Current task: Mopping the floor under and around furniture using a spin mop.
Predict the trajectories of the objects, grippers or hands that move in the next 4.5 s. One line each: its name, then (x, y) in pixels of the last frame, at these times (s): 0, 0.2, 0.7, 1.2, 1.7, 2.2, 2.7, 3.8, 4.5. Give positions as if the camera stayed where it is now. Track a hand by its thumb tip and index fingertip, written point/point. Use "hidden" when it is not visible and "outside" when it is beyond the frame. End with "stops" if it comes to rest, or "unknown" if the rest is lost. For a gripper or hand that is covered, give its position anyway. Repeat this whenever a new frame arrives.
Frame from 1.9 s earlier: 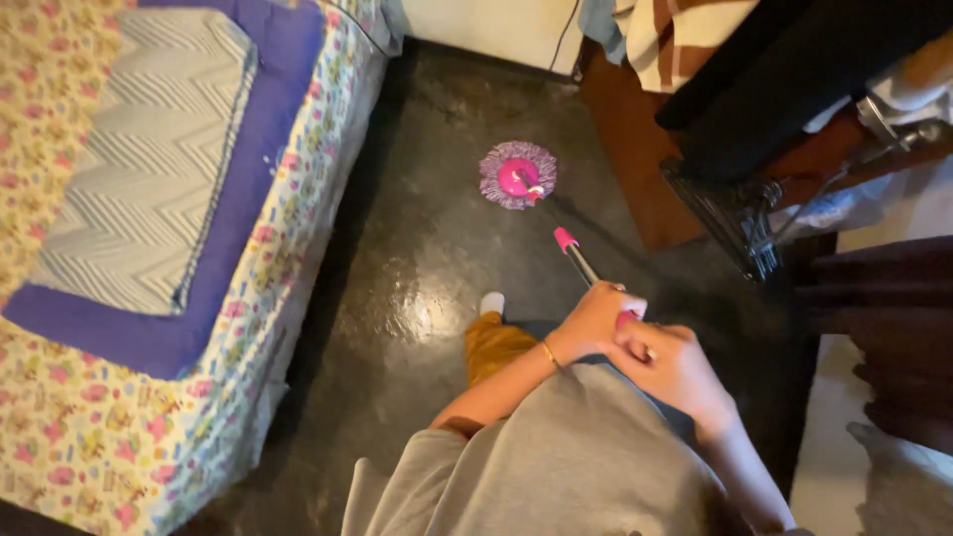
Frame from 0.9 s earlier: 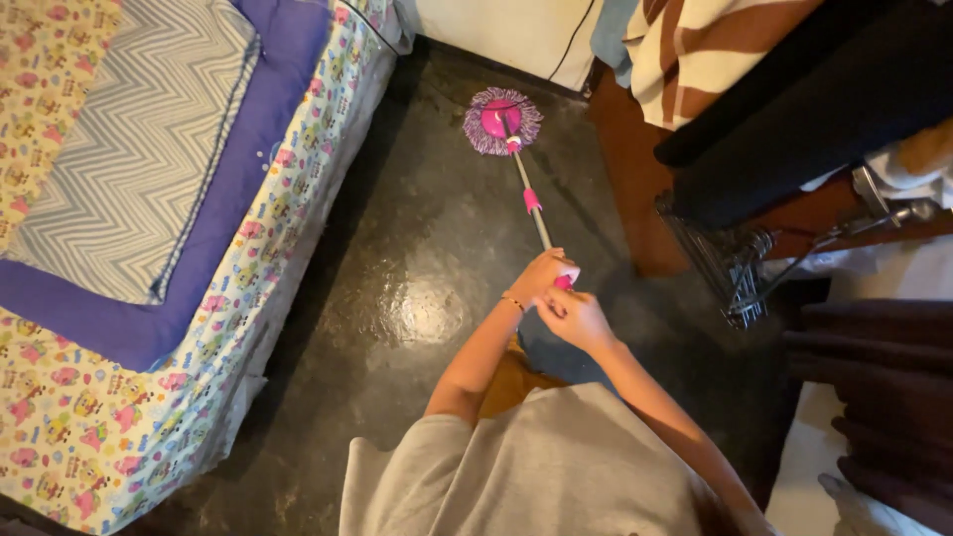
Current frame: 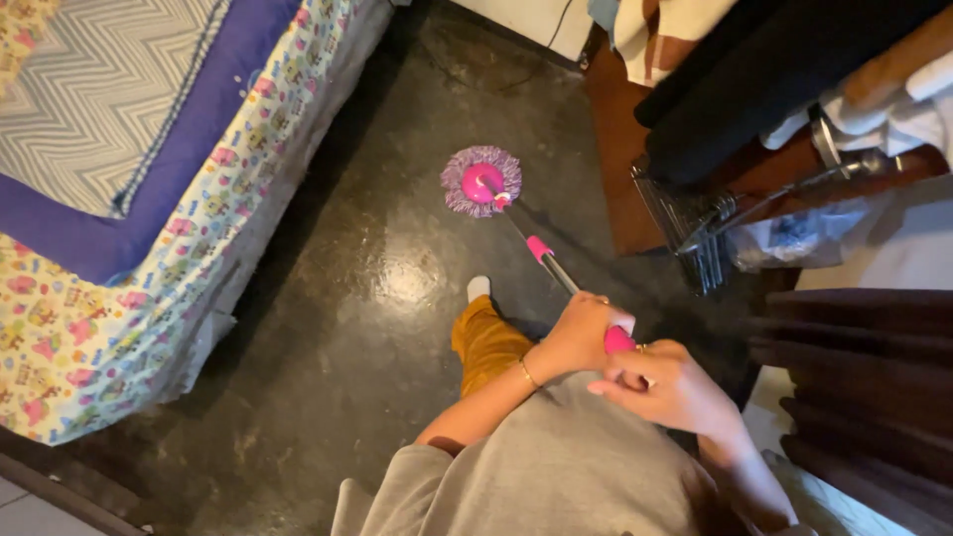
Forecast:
pink spin mop with metal handle: (538, 247) (546, 258) (523, 196) (511, 166) (548, 241) (548, 245) (491, 183) (551, 259) (463, 207)
left hand: (626, 359)/(618, 346) (633, 364)/(625, 359) (582, 304)/(573, 288) (567, 249)/(552, 252) (651, 317)/(633, 318) (646, 329)/(630, 323) (556, 253)/(554, 251) (660, 319)/(644, 316) (542, 247)/(546, 250)
right hand: (598, 385)/(615, 385) (598, 407)/(623, 411) (547, 315)/(562, 320) (529, 266)/(543, 268) (631, 347)/(639, 342) (632, 364)/(638, 363) (537, 282)/(543, 281) (655, 359)/(665, 359) (529, 286)/(544, 284)

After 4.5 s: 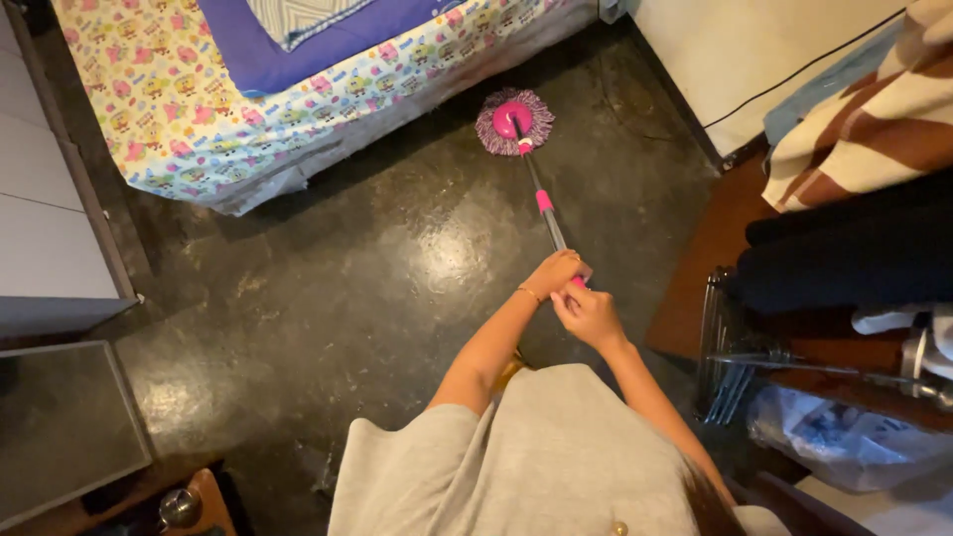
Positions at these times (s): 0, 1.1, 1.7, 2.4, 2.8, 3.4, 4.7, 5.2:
pink spin mop with metal handle: (543, 201) (563, 286) (510, 216) (501, 245) (531, 301) (485, 226) (529, 350) (462, 278)
left hand: (585, 280)/(587, 284) (647, 378)/(627, 369) (563, 296)/(556, 298) (583, 322)/(571, 326) (629, 395)/(614, 392) (553, 304)/(545, 301) (646, 442)/(632, 437) (545, 350)/(538, 349)
right hand: (554, 297)/(567, 304) (617, 404)/(646, 417) (527, 317)/(551, 329) (540, 347)/(571, 354) (598, 444)/(627, 449) (513, 331)/(539, 338) (637, 489)/(673, 497) (516, 388)/(539, 393)

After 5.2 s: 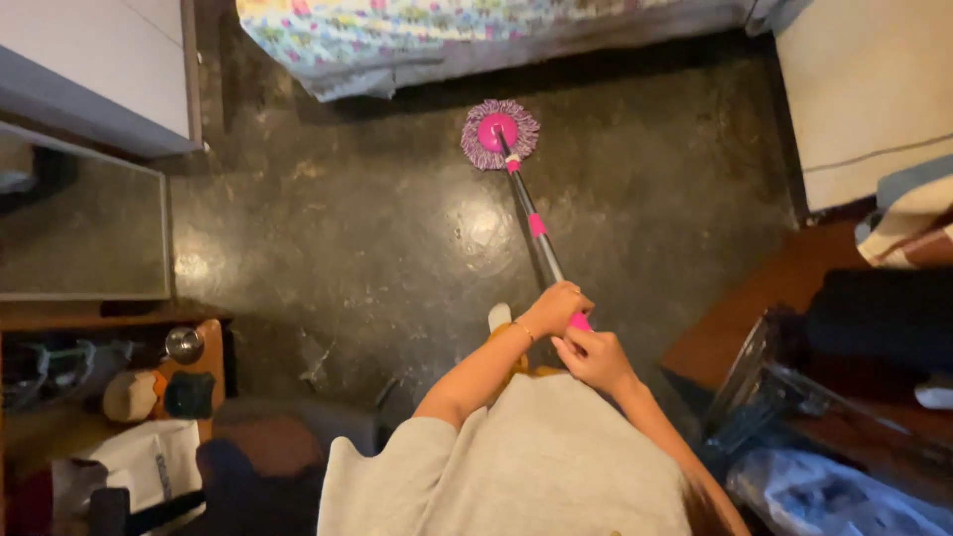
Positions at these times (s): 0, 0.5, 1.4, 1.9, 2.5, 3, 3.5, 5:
pink spin mop with metal handle: (536, 225) (530, 202) (549, 283) (502, 217) (501, 304) (520, 313) (466, 253) (455, 283)
left hand: (586, 323)/(580, 320) (587, 292)/(575, 289) (626, 390)/(618, 381) (576, 299)/(565, 292) (601, 386)/(591, 378) (610, 396)/(602, 385) (540, 331)/(531, 326) (549, 335)/(535, 333)
right hand: (555, 343)/(576, 355) (560, 297)/(579, 311) (602, 425)/(622, 435) (543, 304)/(563, 312) (560, 407)/(581, 406) (582, 451)/(603, 456) (499, 367)/(517, 372) (513, 378)/(523, 378)

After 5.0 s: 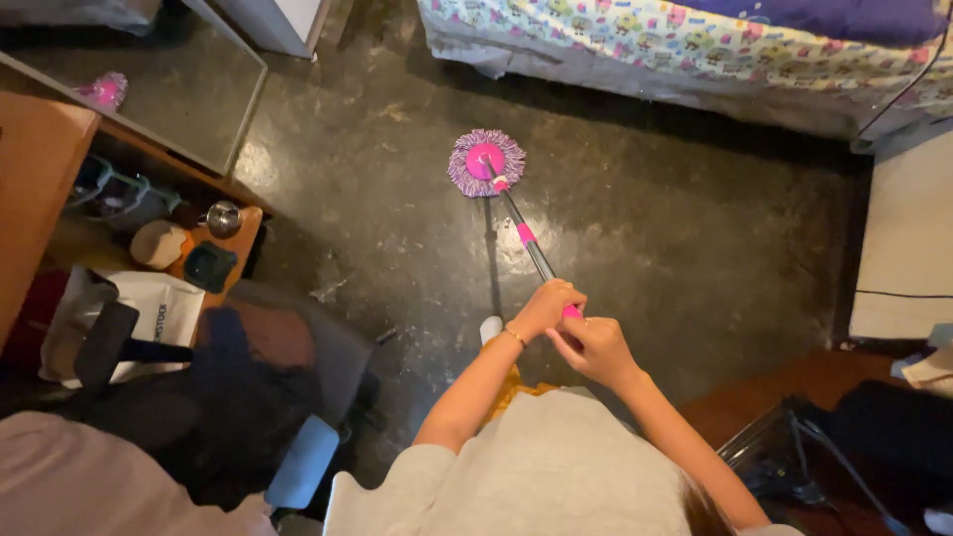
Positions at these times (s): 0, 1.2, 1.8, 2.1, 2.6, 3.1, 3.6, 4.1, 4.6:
pink spin mop with metal handle: (526, 234) (498, 230) (485, 198) (485, 199) (486, 229) (487, 232) (474, 206) (461, 229) (466, 244)
left hand: (585, 322)/(573, 315) (568, 320)/(552, 309) (538, 270)/(530, 264) (541, 274)/(537, 265) (566, 283)/(557, 289) (562, 310)/(559, 303) (539, 271)/(537, 272) (529, 291)/(517, 291) (567, 306)/(543, 302)
right hand: (553, 333)/(562, 336) (525, 350)/(535, 352) (501, 297)/(510, 294) (510, 291)/(520, 297) (526, 317)/(541, 321) (534, 353)/(554, 350) (512, 314)/(531, 310) (490, 339)/(504, 336) (527, 352)/(540, 349)

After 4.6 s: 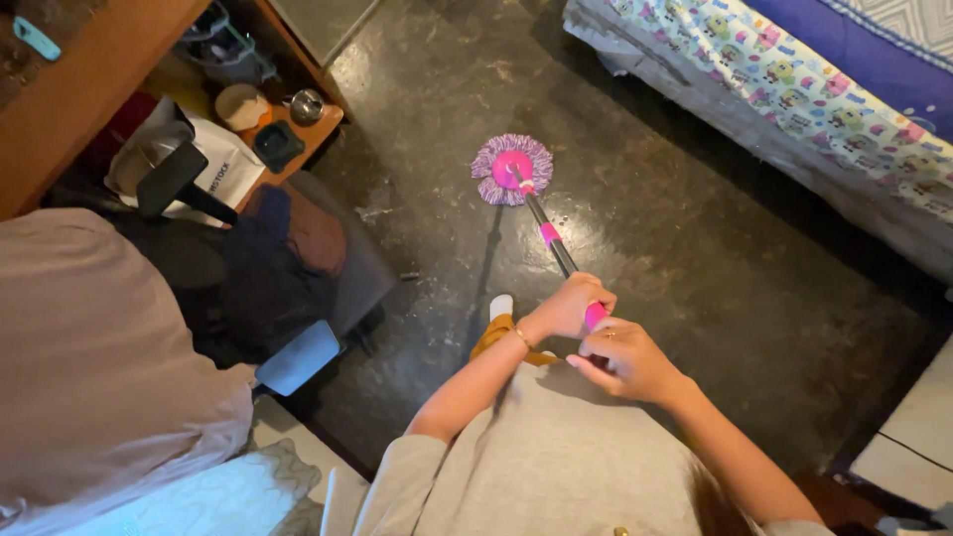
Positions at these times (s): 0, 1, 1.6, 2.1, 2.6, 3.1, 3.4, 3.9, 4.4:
pink spin mop with metal handle: (549, 232) (530, 177) (541, 224) (525, 191) (500, 174) (522, 217) (514, 228) (490, 172) (472, 143)
left hand: (618, 332)/(595, 318) (577, 244)/(571, 248) (616, 314)/(605, 304) (586, 277)/(579, 272) (548, 255)/(545, 240) (591, 288)/(586, 288) (582, 308)/(576, 311) (552, 234)/(551, 239) (528, 205)/(532, 202)
right hand: (571, 362)/(584, 364) (543, 262)/(555, 269) (589, 331)/(601, 331) (552, 295)/(563, 294) (505, 272)/(515, 276) (566, 314)/(578, 313) (549, 341)/(561, 340) (521, 261)/(532, 261) (488, 220)/(509, 233)

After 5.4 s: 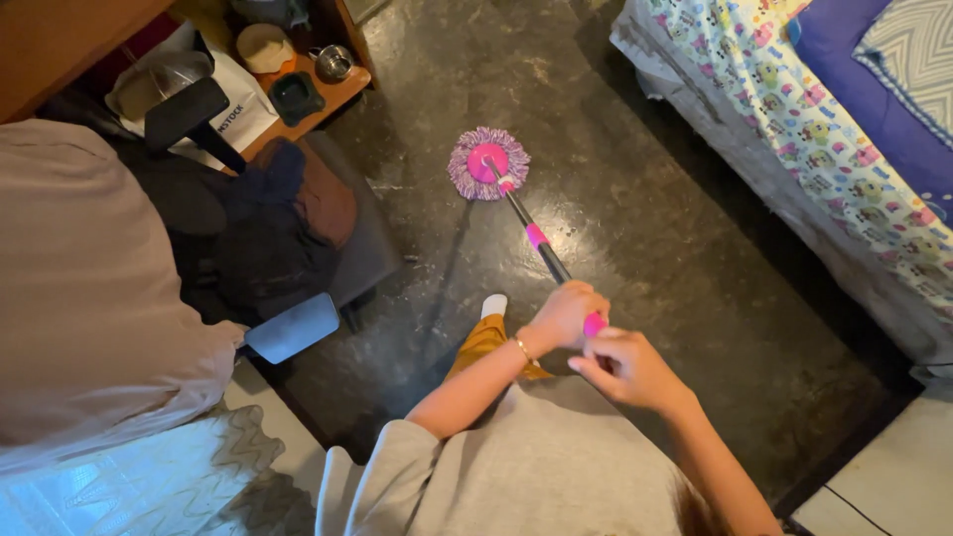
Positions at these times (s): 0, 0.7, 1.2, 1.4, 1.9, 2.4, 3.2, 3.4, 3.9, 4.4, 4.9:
pink spin mop with metal handle: (536, 235) (519, 182) (537, 258) (546, 271) (530, 228) (501, 171) (526, 259) (525, 239) (463, 186) (466, 210) (504, 259)
left hand: (609, 334)/(598, 327) (575, 257)/(569, 257) (621, 340)/(615, 344) (635, 355)/(631, 361) (609, 314)/(596, 308) (565, 236)/(556, 237) (623, 336)/(623, 338) (627, 309)/(627, 305) (552, 252)/(547, 240) (559, 283)/(549, 273) (613, 335)/(609, 331)
right hand: (573, 362)/(598, 373) (549, 271)/(560, 277) (614, 368)/(627, 388) (637, 386)/(646, 398) (589, 338)/(602, 346) (553, 240)/(563, 253) (630, 361)/(645, 377) (645, 316)/(654, 339) (544, 248)/(552, 261) (548, 278)/(563, 299) (642, 334)/(639, 362)

